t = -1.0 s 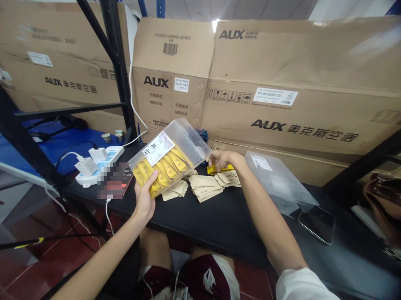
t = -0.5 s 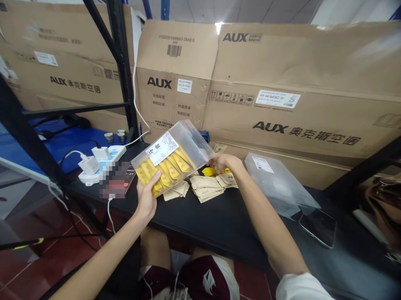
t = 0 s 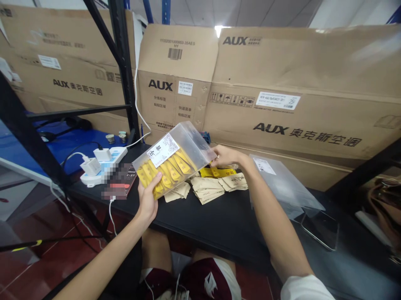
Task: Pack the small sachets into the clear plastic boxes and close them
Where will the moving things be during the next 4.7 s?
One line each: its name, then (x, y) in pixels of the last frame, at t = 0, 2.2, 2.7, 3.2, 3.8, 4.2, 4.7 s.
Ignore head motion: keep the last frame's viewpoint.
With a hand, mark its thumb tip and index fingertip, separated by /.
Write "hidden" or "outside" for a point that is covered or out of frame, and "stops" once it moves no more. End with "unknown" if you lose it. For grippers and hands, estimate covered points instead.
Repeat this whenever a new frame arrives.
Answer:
clear plastic box of yellow sachets: (174, 160) (170, 160) (172, 161) (169, 160) (177, 162) (178, 167) (182, 168)
yellow sachet: (206, 163) (190, 152) (193, 154) (191, 152) (197, 158) (200, 164) hidden
yellow sachet: hidden (213, 172) (209, 165) (206, 159) (209, 134) (203, 152) (203, 167)
left hand: (161, 171)/(154, 164) (160, 171)/(151, 164) (162, 172)/(152, 164) (161, 172)/(150, 163) (165, 173)/(155, 165) (168, 176)/(156, 166) (171, 176)/(159, 166)
right hand: (213, 167)/(205, 157) (208, 157)/(205, 158) unknown

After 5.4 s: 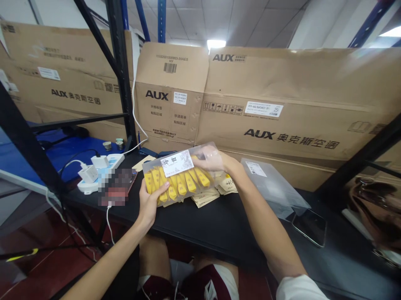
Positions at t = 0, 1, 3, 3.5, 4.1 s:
clear plastic box of yellow sachets: (182, 173) (180, 171) (173, 168) stops
yellow sachet: (202, 176) (202, 166) (189, 161) stops
yellow sachet: (228, 176) (228, 176) (215, 176) (209, 139) (207, 159)
left hand: (169, 182)/(158, 174) (166, 181)/(156, 172) (162, 178)/(153, 170) stops
right hand: (187, 159)/(197, 166) (206, 171)/(211, 172) (208, 175)/(205, 169) (217, 145)/(214, 126) (214, 163)/(204, 155)

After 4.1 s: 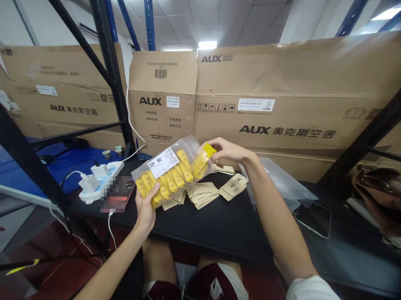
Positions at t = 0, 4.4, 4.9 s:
clear plastic box of yellow sachets: (170, 171) (183, 171) (181, 174)
yellow sachet: (184, 161) (202, 168) (201, 170)
yellow sachet: (202, 160) (204, 169) (203, 172)

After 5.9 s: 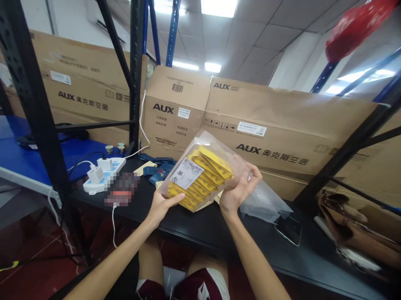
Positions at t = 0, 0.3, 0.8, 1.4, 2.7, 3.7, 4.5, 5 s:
clear plastic box of yellow sachets: (202, 172) (206, 189) (207, 200) (206, 196) (206, 196) (207, 195) (204, 198) (203, 203)
yellow sachet: (216, 162) (219, 175) (211, 185) (213, 183) (209, 184) (212, 184) (207, 184) hidden
left hand: (186, 194)/(180, 182) (189, 210)/(190, 201) (194, 173)/(195, 163) (216, 168)/(220, 170) (189, 166)/(197, 162) (201, 179)/(196, 168) (197, 178)/(199, 170) (217, 177)/(216, 180)
right hand: (244, 173)/(242, 160) (241, 186)/(235, 175) (226, 188)/(234, 170) (224, 188)/(237, 174) (225, 180)/(227, 177) (237, 181)/(228, 173) (225, 179)/(220, 174) (221, 181)/(219, 179)

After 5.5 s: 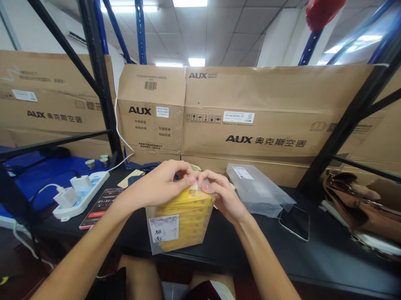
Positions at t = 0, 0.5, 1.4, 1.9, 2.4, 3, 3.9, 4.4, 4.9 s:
clear plastic box of yellow sachets: (180, 216) (180, 216) (178, 211) (172, 212) (174, 212) (174, 213) (174, 215) stops
left hand: (198, 179)/(195, 186) (199, 179)/(193, 186) (166, 178)/(166, 177) (168, 181)/(167, 187) (169, 184)/(166, 189) (168, 186)/(167, 188) (166, 186)/(163, 190) (166, 181)/(168, 191) (166, 180)/(165, 192)
right hand: (202, 189)/(201, 187) (202, 187)/(202, 187) (198, 175)/(196, 173) (175, 178)/(176, 185) (174, 177)/(179, 188) (173, 182)/(179, 189) (170, 184)/(174, 190) (164, 182)/(177, 191) (165, 182)/(175, 192)

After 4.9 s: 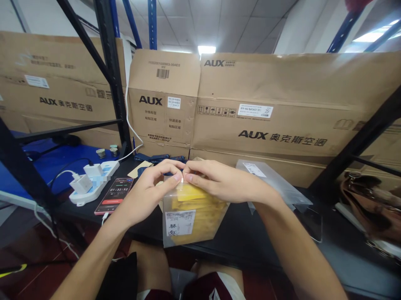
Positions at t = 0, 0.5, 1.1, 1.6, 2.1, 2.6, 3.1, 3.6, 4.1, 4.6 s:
clear plastic box of yellow sachets: (192, 212) (192, 213) (194, 218) outside outside (277, 225) (271, 214) (271, 214) hidden hidden
empty clear plastic box with label: (273, 182) (273, 182) (273, 182) (273, 182) (273, 178) (265, 172) (270, 173) (273, 176) (290, 221) (317, 287)
empty clear plastic box with label: (280, 206) (280, 206) (280, 206) (280, 206) (276, 196) (273, 192) (281, 195) (282, 203) (266, 180) hidden
left hand: (185, 174)/(182, 185) (182, 178)/(180, 173) (177, 171)/(181, 189) (249, 221)/(240, 221) (253, 188)/(249, 191) (257, 181)/(253, 191) (266, 188)/(257, 200) (266, 198)/(269, 185) (250, 181)/(261, 176) (228, 196)/(233, 193)
right hand: (183, 176)/(192, 186) (184, 178)/(192, 187) (186, 223)/(174, 182) outside outside (275, 244)/(285, 232) (281, 219)/(303, 208) (277, 219)/(283, 204) (291, 238)/(299, 231) outside

